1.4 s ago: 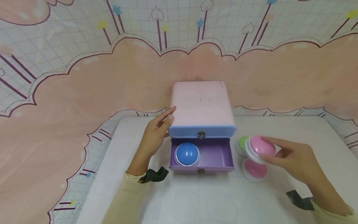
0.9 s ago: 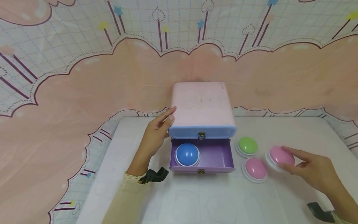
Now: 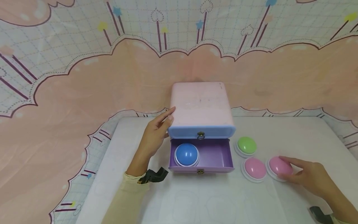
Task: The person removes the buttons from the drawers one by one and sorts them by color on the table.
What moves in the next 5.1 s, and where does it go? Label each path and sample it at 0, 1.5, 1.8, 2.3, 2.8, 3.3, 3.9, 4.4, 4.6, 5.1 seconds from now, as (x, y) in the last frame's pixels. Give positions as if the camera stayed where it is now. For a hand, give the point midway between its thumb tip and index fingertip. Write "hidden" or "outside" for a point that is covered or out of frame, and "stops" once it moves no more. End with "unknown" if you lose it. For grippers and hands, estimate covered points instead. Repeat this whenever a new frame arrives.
blue dome button: (187, 155) (187, 155) (187, 155) (187, 155) (186, 155) (187, 154) (191, 153) (200, 153) (203, 153) (211, 152)
right hand: (276, 167) (233, 152) (210, 154) (185, 156) (177, 154) (179, 154) (183, 152) (192, 149) (195, 148) (204, 148)

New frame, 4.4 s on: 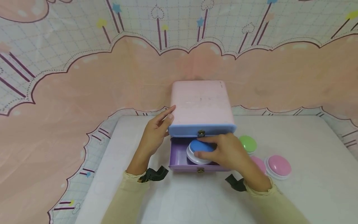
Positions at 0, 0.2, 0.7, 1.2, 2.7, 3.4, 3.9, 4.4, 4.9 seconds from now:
blue dome button: (200, 152) (203, 151) (212, 151) (229, 153) (268, 187) (267, 196) stops
right hand: (192, 148) (195, 147) (205, 147) (223, 150) (261, 185) (260, 195) (260, 198) (258, 196) (256, 190)

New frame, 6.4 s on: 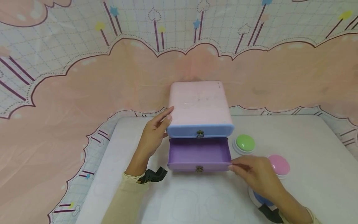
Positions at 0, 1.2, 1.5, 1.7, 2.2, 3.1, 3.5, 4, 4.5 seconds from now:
purple middle drawer: (200, 156) (199, 148) (199, 148) (199, 148) (198, 148) (199, 145) stops
right hand: (225, 166) (222, 149) (215, 157) (202, 164) (195, 163) (193, 154) (193, 152) (194, 158) (194, 158)

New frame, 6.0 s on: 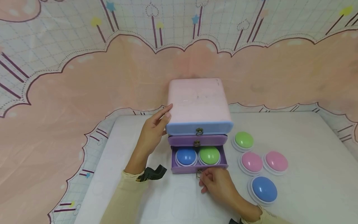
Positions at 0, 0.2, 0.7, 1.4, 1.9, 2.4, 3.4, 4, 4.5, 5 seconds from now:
green dome button: (209, 156) (209, 156) (209, 156) (210, 159) (210, 160) (210, 159) (211, 158) (213, 157) (216, 157) (224, 157)
right hand: (197, 178) (197, 181) (198, 183) (206, 159) (203, 159) (203, 161) (205, 158) (207, 157) (210, 156) (219, 155)

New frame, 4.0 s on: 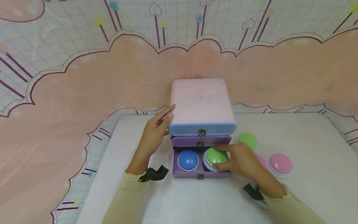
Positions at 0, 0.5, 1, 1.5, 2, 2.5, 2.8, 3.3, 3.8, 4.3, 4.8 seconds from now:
green dome button: (216, 158) (219, 158) (227, 158) (239, 154) (258, 144) (270, 139) (273, 139) (272, 141) stops
right hand: (210, 158) (212, 157) (222, 156) (234, 153) (253, 142) (265, 137) (269, 136) (266, 138) (264, 140) (263, 140) (260, 138)

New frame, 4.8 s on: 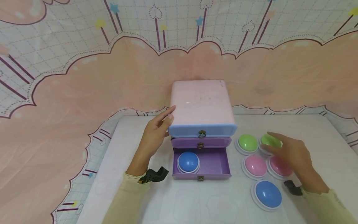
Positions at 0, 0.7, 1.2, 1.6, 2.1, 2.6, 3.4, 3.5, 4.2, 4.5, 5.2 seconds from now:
blue dome button: (189, 162) (189, 162) (189, 162) (189, 162) (188, 163) (188, 162) (197, 161) (198, 161) (210, 161) (214, 160) (229, 160)
right hand: (260, 139) (214, 154) (189, 162) (183, 161) (180, 160) (181, 161) (190, 158) (190, 158) (203, 158) (206, 158) (221, 157)

